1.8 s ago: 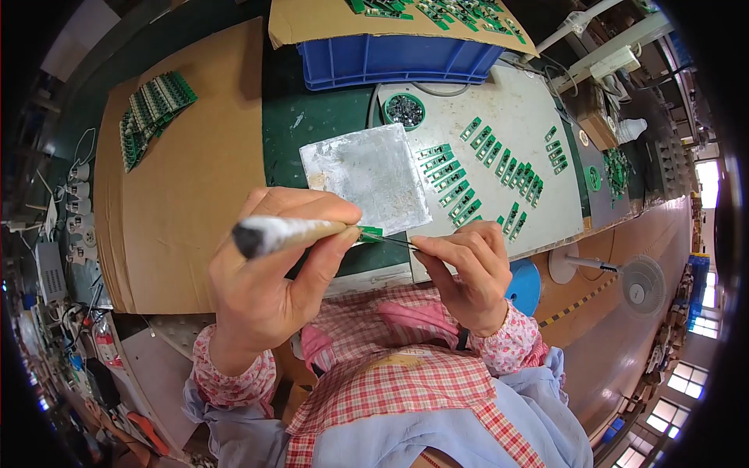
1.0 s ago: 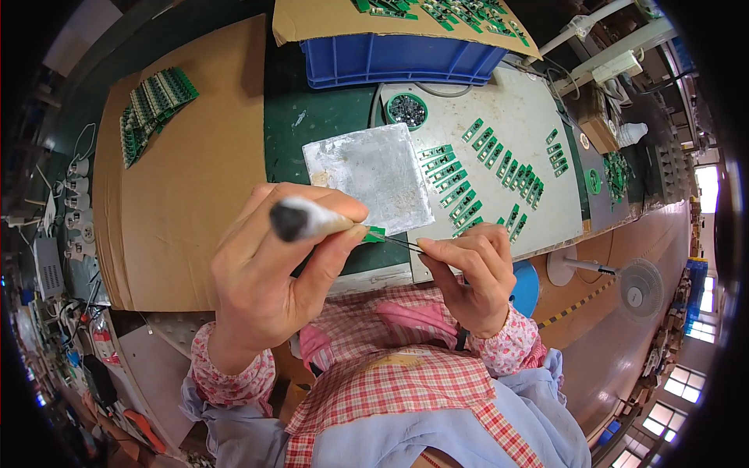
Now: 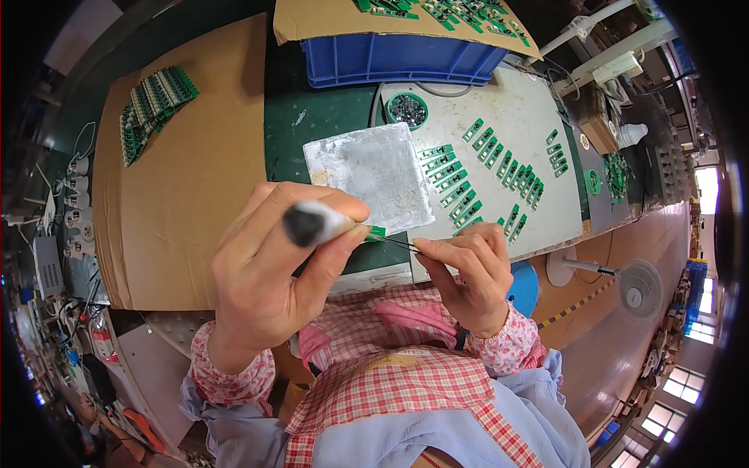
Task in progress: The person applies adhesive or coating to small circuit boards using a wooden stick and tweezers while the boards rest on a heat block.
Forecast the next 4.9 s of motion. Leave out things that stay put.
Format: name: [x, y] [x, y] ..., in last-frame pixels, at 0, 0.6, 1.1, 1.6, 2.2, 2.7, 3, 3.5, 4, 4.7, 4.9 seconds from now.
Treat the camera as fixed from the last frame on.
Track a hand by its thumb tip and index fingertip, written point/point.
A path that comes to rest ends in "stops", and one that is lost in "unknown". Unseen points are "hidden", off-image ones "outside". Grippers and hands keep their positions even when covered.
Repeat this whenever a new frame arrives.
wooden stick: [331, 225] [330, 226] [315, 232] [195, 285] [197, 294] [188, 309] [184, 317] [315, 334] [525, 302] [557, 267] [558, 260]
black metal tweezers: [419, 249] [424, 251] [453, 260] [422, 257] [425, 256] [420, 255] [430, 261] [538, 268] [580, 249] [582, 229] [584, 225]
small green circuit board: [369, 233] [369, 233] [367, 236] [351, 229] [352, 227] [350, 229] [361, 234] [510, 222] [579, 215] [581, 199] [582, 194]
left hand: [355, 228]/[353, 212] [356, 227]/[353, 214] [358, 229]/[356, 212] [245, 261]/[247, 239] [227, 278]/[229, 263] [208, 297]/[212, 274] [192, 311]/[190, 286] [278, 371]/[279, 315] [529, 300]/[524, 282] [557, 266]/[555, 250] [557, 259]/[558, 245]

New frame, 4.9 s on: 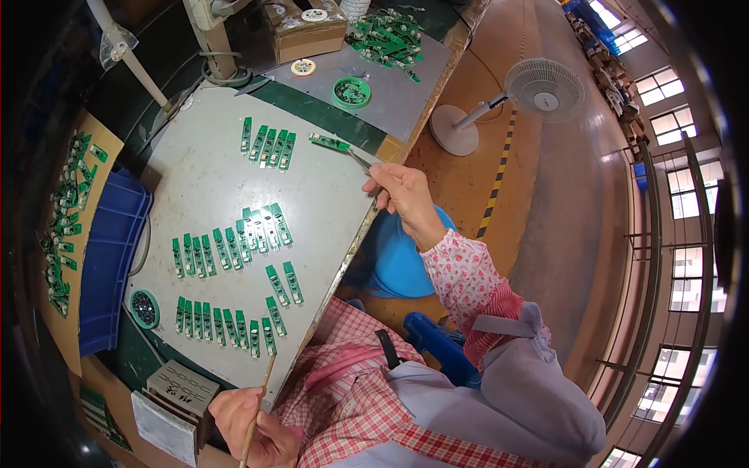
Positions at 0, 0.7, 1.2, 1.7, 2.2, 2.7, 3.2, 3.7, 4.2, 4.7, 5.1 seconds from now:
wooden stick: [256, 413] [256, 412] [281, 409] [305, 374] [304, 362] [304, 359] [304, 358] [305, 356] [306, 357] [308, 357] [309, 363]
black metal tweezers: [370, 167] [369, 175] [392, 170] [378, 166] [368, 161] stops
left hand: [254, 414]/[244, 397] [263, 416]/[254, 400] [286, 412]/[280, 398] [310, 383]/[306, 372] [308, 374]/[303, 363] stops
right hand: [374, 168]/[365, 176] [373, 174]/[365, 179] [394, 170]/[388, 172] [370, 165]/[373, 156] stops

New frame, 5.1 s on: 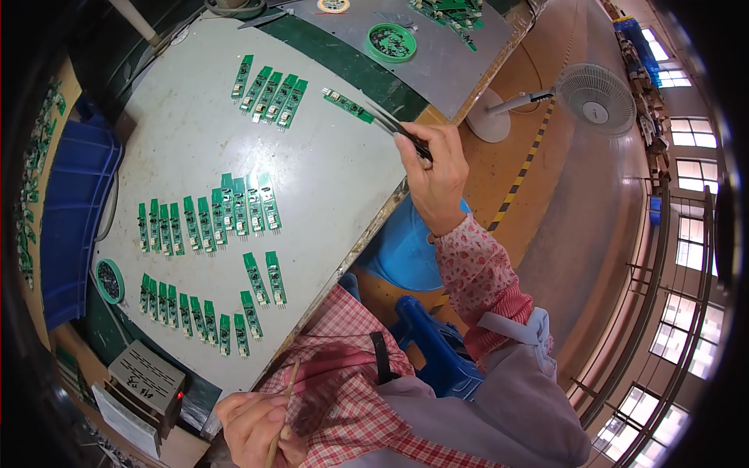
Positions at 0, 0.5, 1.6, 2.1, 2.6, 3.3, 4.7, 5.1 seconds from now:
wooden stick: [282, 414] [257, 451] [267, 379] [286, 362] [284, 340] [302, 327] [280, 396] outside
black metal tweezers: [403, 132] [371, 238] [320, 277] [322, 274] [330, 287] [344, 283] [376, 332] [274, 449]
small green circuit board: [275, 278] [275, 278] [307, 292] [303, 299] [304, 308] [306, 308] [319, 345] [221, 451]
left hand: [281, 427]/[273, 408] [273, 428]/[264, 423] [291, 385]/[286, 382] [308, 372]/[305, 367] [299, 355]/[297, 347] [301, 332]/[290, 332] [309, 397]/[273, 390] outside
right hand: [399, 138]/[409, 131] [357, 243]/[362, 225] [325, 282]/[296, 270] [320, 284]/[294, 272] [331, 293]/[307, 281] [335, 295]/[313, 279] [388, 339]/[376, 336] [282, 457]/[273, 445]

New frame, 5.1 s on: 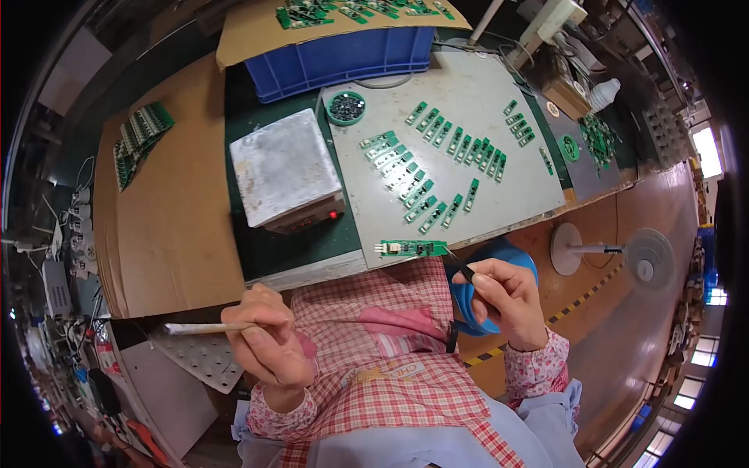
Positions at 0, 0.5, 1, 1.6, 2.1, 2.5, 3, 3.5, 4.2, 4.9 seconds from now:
wooden stick: [252, 325] [165, 302] [167, 296] [168, 306] [135, 290] [136, 194] [140, 189] [129, 205] [151, 184] [149, 184]
black metal tweezers: [466, 271] [320, 239] [314, 233] [355, 246] [433, 251] [456, 249] [399, 232] [303, 242] [309, 241] [339, 209]
small green circuit board: [413, 248] [260, 213] [257, 209] [258, 208] [258, 208] [258, 208] [258, 208] [248, 208] [248, 206] [240, 204]
left hand: [247, 330]/[275, 315] [167, 308]/[189, 294] [171, 302]/[193, 286] [166, 308]/[185, 284] [110, 303]/[120, 259] [146, 199]/[168, 172] [153, 194]/[171, 171] [142, 208]/[156, 181] [170, 191]/[184, 170] unknown
right hand: [475, 277]/[455, 275] [328, 250]/[314, 248] [320, 243]/[310, 240] [361, 248]/[344, 244] [439, 250]/[424, 238] [468, 241]/[453, 213] [374, 236]/[367, 204] [293, 244]/[275, 220] [298, 246]/[282, 218] [324, 215]/[311, 185]

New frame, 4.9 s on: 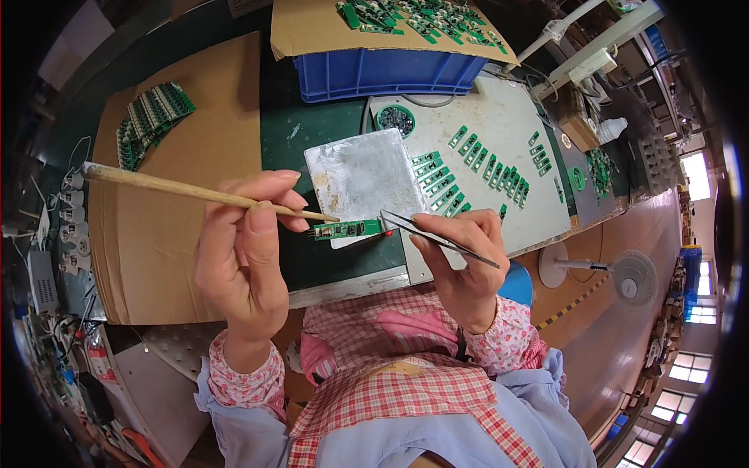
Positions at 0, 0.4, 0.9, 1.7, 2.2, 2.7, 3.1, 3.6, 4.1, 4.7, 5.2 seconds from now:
wooden stick: [237, 196] [235, 196] [249, 192] [273, 196] [282, 215] [287, 226] [291, 232] [292, 235] [293, 236] [287, 235] [285, 232]
black metal tweezers: [440, 240] [441, 245] [446, 250] [457, 251] [461, 251] [455, 249] [443, 257] [402, 254] stops
right hand: [415, 242]/[422, 216] [415, 246]/[422, 224] [419, 250]/[427, 228] [431, 251]/[441, 228] [434, 251]/[444, 230] [425, 251]/[437, 227] [405, 255]/[413, 231] [374, 255]/[374, 235] stops

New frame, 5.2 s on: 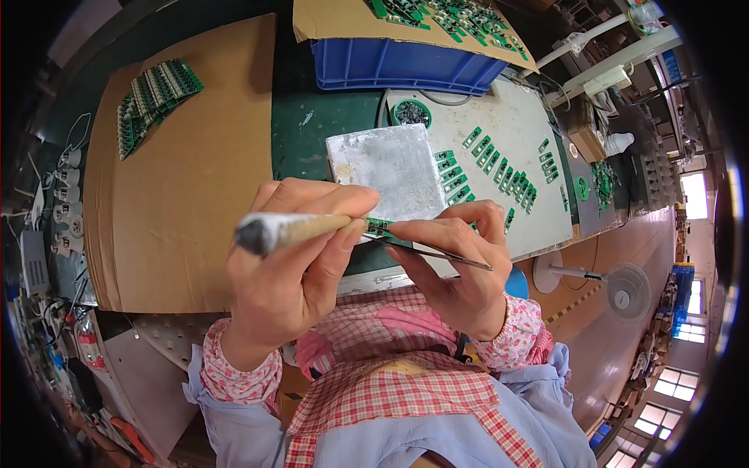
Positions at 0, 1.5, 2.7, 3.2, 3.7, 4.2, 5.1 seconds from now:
wooden stick: [314, 226] [309, 223] [344, 201] [347, 199] [311, 207] [294, 216] [287, 219]
black metal tweezers: [427, 250] [428, 253] [417, 250] [418, 250] [482, 220] [471, 237] [421, 244]
small green circuit board: [373, 226] [373, 226] hidden hidden [372, 222] [391, 226] [379, 226]
right hand: [400, 251]/[401, 229] [399, 253]/[404, 230] [382, 253]/[379, 230] [382, 254]/[378, 228] [465, 223]/[476, 196] [473, 248]/[481, 228] [432, 259]/[436, 238]

